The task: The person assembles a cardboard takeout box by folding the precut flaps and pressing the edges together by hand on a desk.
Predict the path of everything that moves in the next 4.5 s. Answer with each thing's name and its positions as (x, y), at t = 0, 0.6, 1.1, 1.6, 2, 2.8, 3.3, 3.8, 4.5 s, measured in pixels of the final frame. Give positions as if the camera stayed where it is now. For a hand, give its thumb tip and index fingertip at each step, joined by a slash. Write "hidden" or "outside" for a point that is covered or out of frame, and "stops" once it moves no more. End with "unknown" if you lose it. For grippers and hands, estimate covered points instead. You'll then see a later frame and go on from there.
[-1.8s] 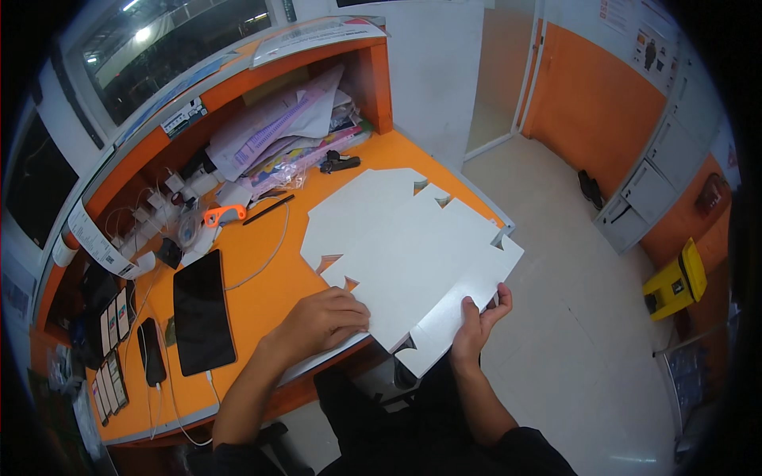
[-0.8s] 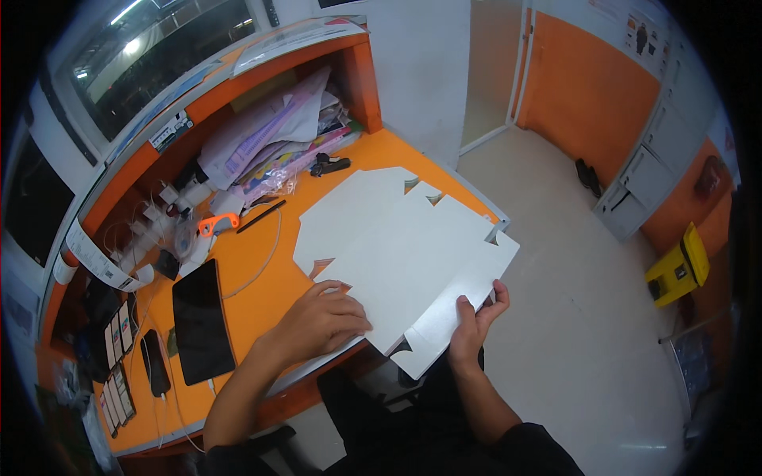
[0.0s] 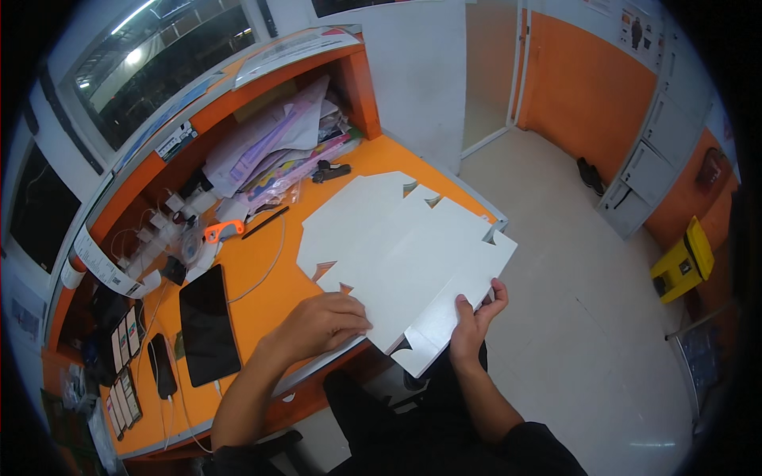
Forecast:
stack of white precut cardboard box blanks: (400, 263) (400, 263) (400, 263) (394, 261) (391, 261) (391, 259) (393, 259) (374, 260) (369, 262)
left hand: (361, 332)/(364, 328) (360, 332)/(367, 324) (348, 350)/(355, 341) (360, 341)/(348, 337) (366, 336)/(354, 323) (366, 338)/(358, 333) (373, 344)/(370, 340) (379, 333)/(374, 333) (378, 323)/(371, 323)
right hand: (460, 298)/(494, 279) (460, 299)/(494, 280) (464, 304)/(500, 283) (393, 354)/(392, 327) (393, 351)/(392, 325) (392, 348)/(393, 321) (404, 345)/(388, 323) (404, 333)/(396, 316) (411, 330)/(401, 309)

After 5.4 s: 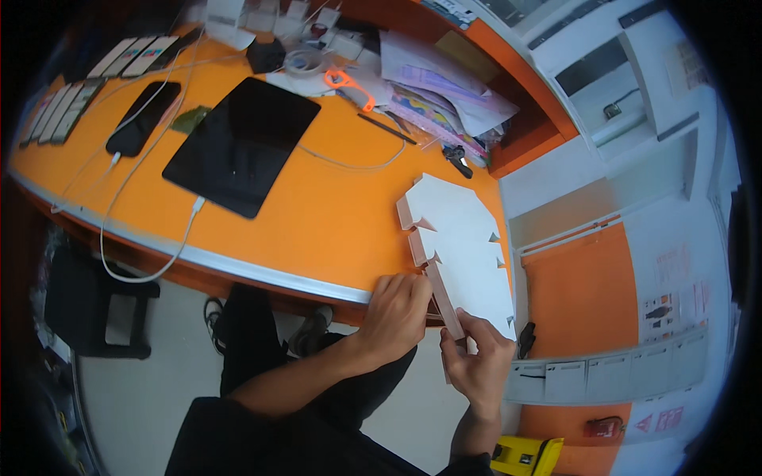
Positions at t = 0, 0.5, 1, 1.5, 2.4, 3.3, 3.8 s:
left hand: (418, 301)/(422, 297) (409, 295)/(416, 287) (215, 384)/(219, 377) (366, 327)/(374, 325) (403, 317)/(402, 306) (412, 304)/(412, 299) (298, 332)/(300, 327)
right hand: (446, 334)/(461, 315) (464, 343)/(476, 325) (421, 344)/(431, 327) (417, 342)/(428, 323) (413, 343)/(425, 323) (413, 342)/(416, 318) (414, 341)/(425, 317)

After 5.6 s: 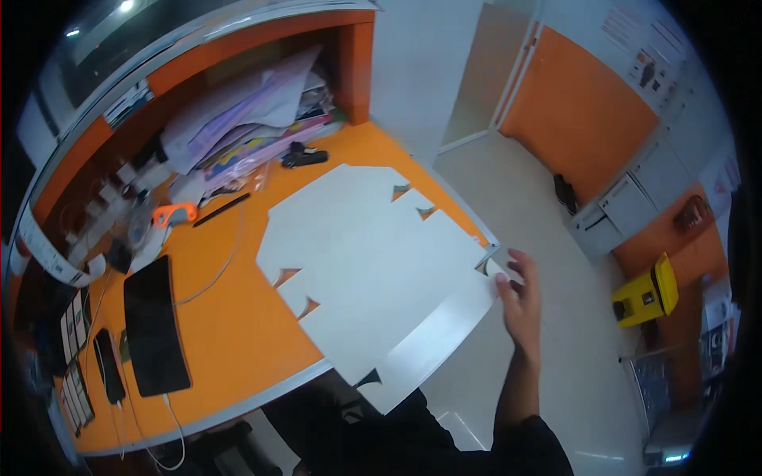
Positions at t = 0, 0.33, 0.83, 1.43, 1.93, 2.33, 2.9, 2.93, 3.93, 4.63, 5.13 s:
stack of white precut cardboard box blanks: (375, 271) (352, 278) (345, 285) stops
left hand: (304, 464)/(308, 459) (247, 461)/(249, 455) (393, 327)/(400, 308) (406, 331)/(408, 311) (395, 328)/(394, 323) (397, 324)/(392, 316) (395, 315)/(391, 310) stops
right hand: (503, 283)/(507, 268) (460, 323)/(475, 301) (443, 303)/(445, 293) (447, 306)/(450, 300) (449, 304)/(447, 292) (446, 310)/(441, 300) (444, 307)/(440, 298) (444, 306)/(440, 299) (446, 307)/(443, 299) (446, 301)/(440, 295) (441, 299)/(441, 292)

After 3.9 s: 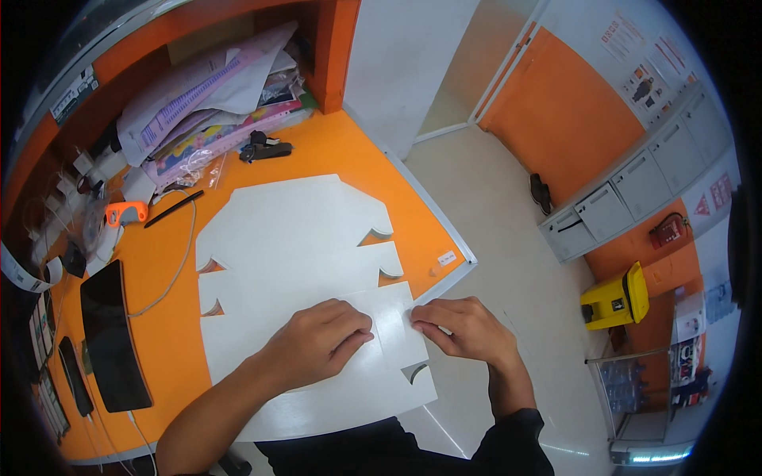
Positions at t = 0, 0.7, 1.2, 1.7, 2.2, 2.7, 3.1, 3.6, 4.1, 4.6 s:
stack of white precut cardboard box blanks: (307, 300) (307, 299) (307, 300) (307, 299) (307, 299) (308, 299) (308, 298) (308, 300) (297, 292) (272, 293)
left hand: (366, 338)/(363, 333) (367, 335)/(361, 329) (366, 336)/(362, 332) (367, 333)/(363, 327) (366, 336)/(361, 332) (369, 333)/(364, 329) (369, 331)/(364, 327) (365, 332)/(360, 328) (331, 324)/(332, 321) (316, 314)/(315, 313)
right hand: (419, 328)/(417, 320) (420, 323)/(414, 316) (415, 319)/(415, 312) (430, 316)/(427, 309) (420, 317)/(414, 311) (427, 326)/(425, 316) (429, 323)/(424, 312) (433, 320)/(430, 319) (383, 334)/(386, 327) (359, 346)/(354, 326)

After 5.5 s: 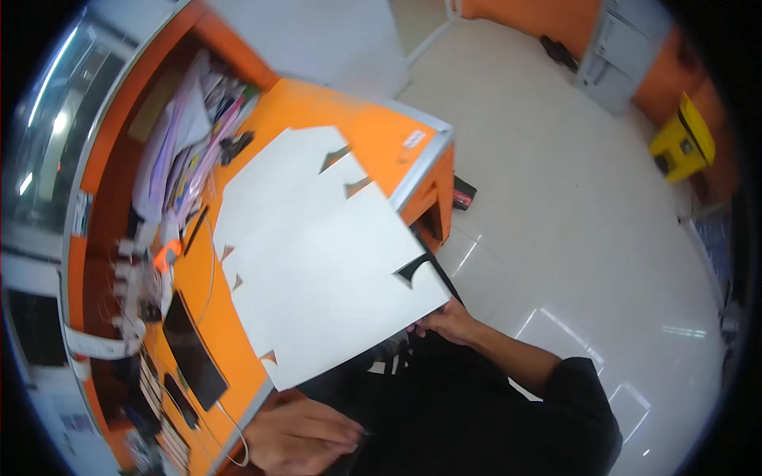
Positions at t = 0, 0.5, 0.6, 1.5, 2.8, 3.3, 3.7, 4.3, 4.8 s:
stack of white precut cardboard box blanks: (316, 253) (355, 226) (363, 222) (372, 208) (350, 226) (355, 222) (350, 218) (358, 224) (371, 217)
left hand: (353, 444)/(332, 449) (378, 351)/(380, 346) (378, 355)/(379, 349) (419, 350)/(423, 346) (381, 348)/(371, 302) (310, 263)/(282, 224) (378, 240)/(343, 191) (248, 303)/(221, 277) (346, 235)/(317, 185)
right hand: (415, 319)/(409, 312) (379, 345)/(382, 338) (380, 348)/(385, 340) (430, 300)/(425, 289) (534, 282)/(538, 274) (548, 226)/(552, 203) (318, 173)/(300, 143) (319, 223)/(303, 187) (341, 225)/(321, 180)

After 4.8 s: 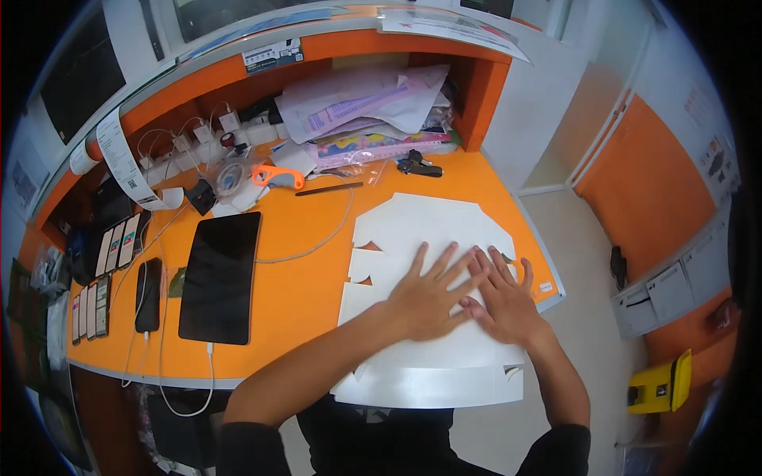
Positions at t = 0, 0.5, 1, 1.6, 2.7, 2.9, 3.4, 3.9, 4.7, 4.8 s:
stack of white precut cardboard box blanks: (431, 297) (418, 300) (423, 298) (407, 283) (427, 295) (425, 297) (423, 289) (426, 273) stops
left hand: (471, 313)/(477, 265) (336, 225)/(332, 200) (412, 226)/(401, 185) (324, 189)/(311, 167) (376, 390)/(360, 321) (370, 418)/(360, 356) (368, 396)/(365, 354) (372, 375)/(364, 337) (361, 372)/(357, 338) (362, 373)/(357, 339)
right hand: (465, 302)/(473, 261) (462, 301)/(472, 260) (466, 301)/(474, 262) (461, 296)/(469, 256) (523, 319)/(539, 283) (482, 408)/(502, 358) (479, 396)/(503, 355) (476, 371)/(505, 337) (489, 366)/(516, 338) (487, 366)/(516, 335)

